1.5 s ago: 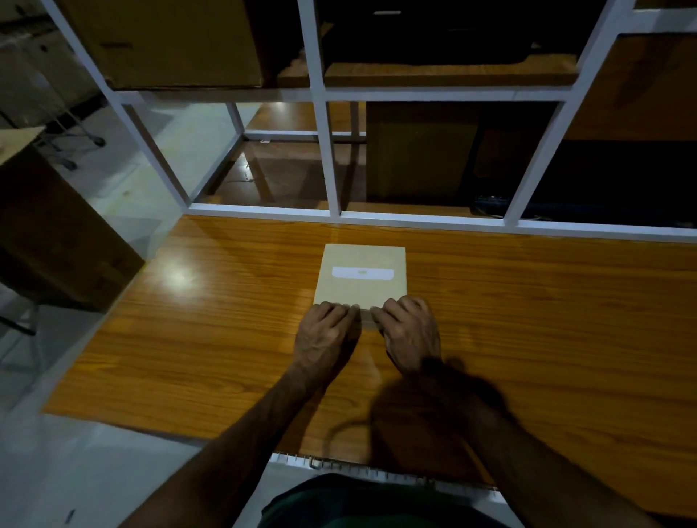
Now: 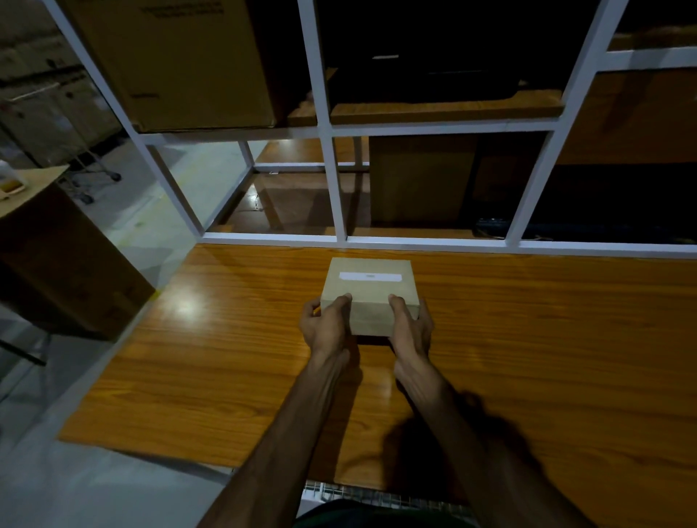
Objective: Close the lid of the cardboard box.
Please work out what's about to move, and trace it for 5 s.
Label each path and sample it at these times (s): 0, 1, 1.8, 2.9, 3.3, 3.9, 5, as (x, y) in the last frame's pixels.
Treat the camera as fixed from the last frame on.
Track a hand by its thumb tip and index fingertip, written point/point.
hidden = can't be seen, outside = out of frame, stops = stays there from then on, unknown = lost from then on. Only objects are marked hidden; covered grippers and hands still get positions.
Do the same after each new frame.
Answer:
small cardboard box with white label: (369, 296) (362, 255) (354, 243) (361, 231) (380, 231) (383, 233) (354, 278)
left hand: (354, 296)/(333, 299) (320, 264)/(320, 263) (288, 245)/(308, 246) (291, 224)/(302, 218) (352, 237)/(331, 207) (377, 238)/(340, 202) (317, 279)/(307, 268)
right hand: (391, 294)/(407, 289) (397, 256)/(403, 242) (375, 248)/(410, 220) (396, 246)/(424, 205) (444, 234)/(453, 217) (453, 234)/(456, 221) (384, 279)/(397, 268)

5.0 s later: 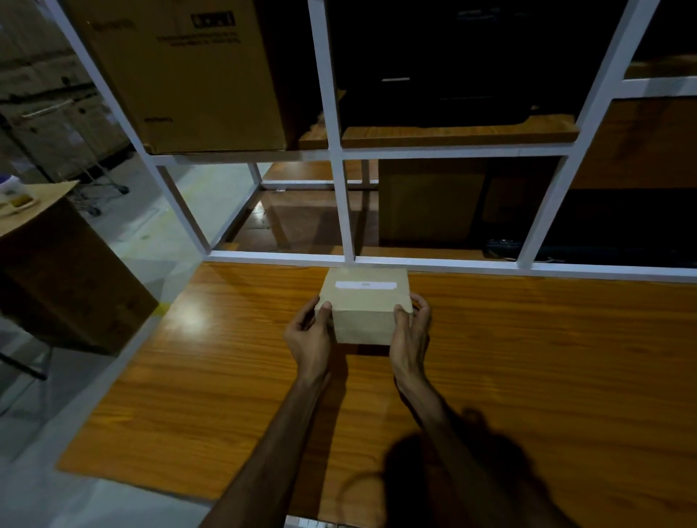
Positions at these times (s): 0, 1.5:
left hand: (327, 304)/(317, 293) (319, 328)/(312, 318)
right hand: (396, 305)/(409, 294) (388, 331)/(396, 312)

